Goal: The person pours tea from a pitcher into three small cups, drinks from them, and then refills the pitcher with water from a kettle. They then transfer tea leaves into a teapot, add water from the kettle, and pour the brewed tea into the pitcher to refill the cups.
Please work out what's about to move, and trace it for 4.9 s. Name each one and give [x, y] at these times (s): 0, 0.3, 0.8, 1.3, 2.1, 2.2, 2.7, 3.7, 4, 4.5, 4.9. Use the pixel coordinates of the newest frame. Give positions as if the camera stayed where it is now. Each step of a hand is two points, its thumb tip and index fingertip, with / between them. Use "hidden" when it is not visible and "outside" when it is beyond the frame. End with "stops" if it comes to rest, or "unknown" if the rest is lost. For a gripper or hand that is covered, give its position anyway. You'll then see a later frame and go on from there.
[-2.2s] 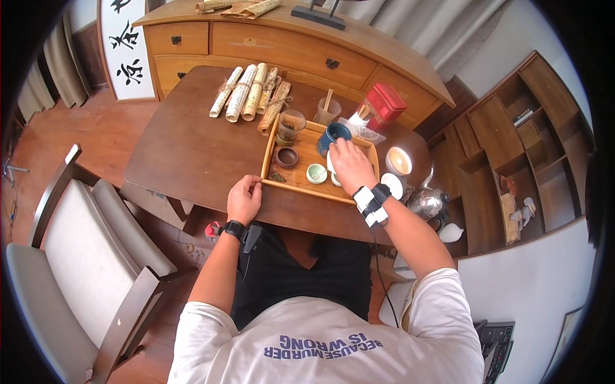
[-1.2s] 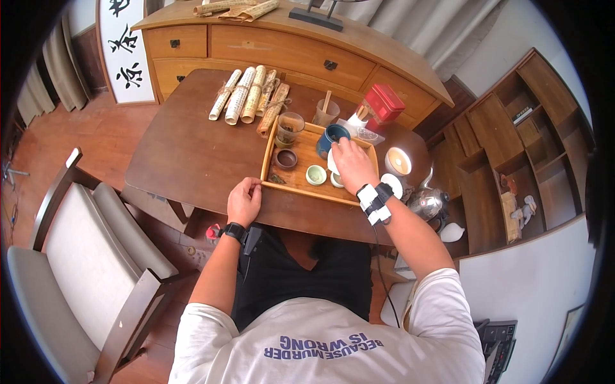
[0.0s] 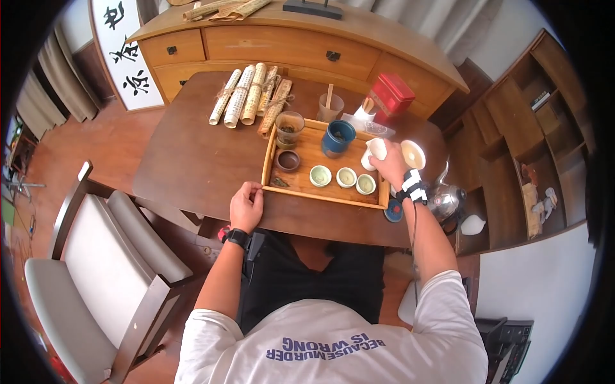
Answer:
right hand: [371, 159]/[381, 141] [386, 171]/[396, 155] [413, 215]/[412, 217] stops

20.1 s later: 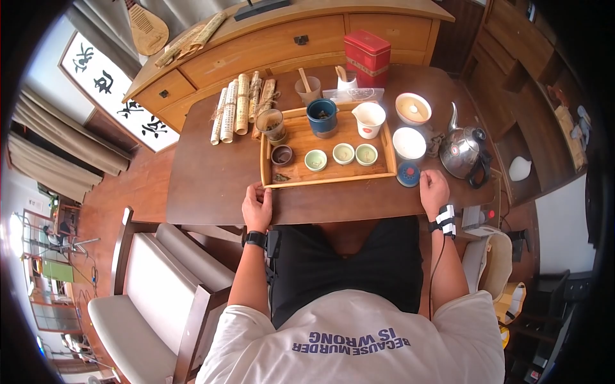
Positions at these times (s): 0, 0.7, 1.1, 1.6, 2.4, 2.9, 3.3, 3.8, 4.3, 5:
left hand: [268, 188]/[261, 184] [267, 191]/[262, 184] [266, 191]/[261, 184] [267, 191]/[262, 185] [267, 191]/[262, 185] [266, 191]/[261, 185] [266, 191]/[261, 185] [255, 192]/[252, 184] [184, 349]/[186, 341] outside

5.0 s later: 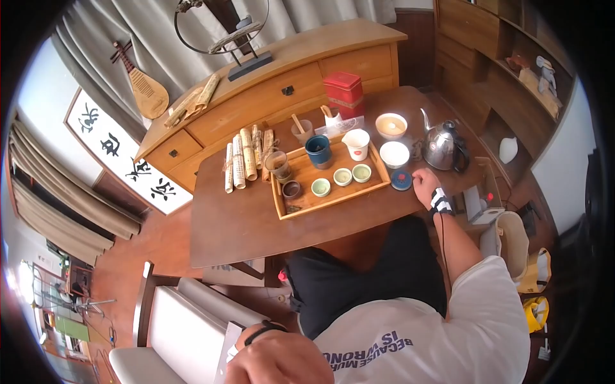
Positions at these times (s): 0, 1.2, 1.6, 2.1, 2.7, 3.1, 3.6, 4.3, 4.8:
left hand: outside [273, 211]/[274, 213] stops

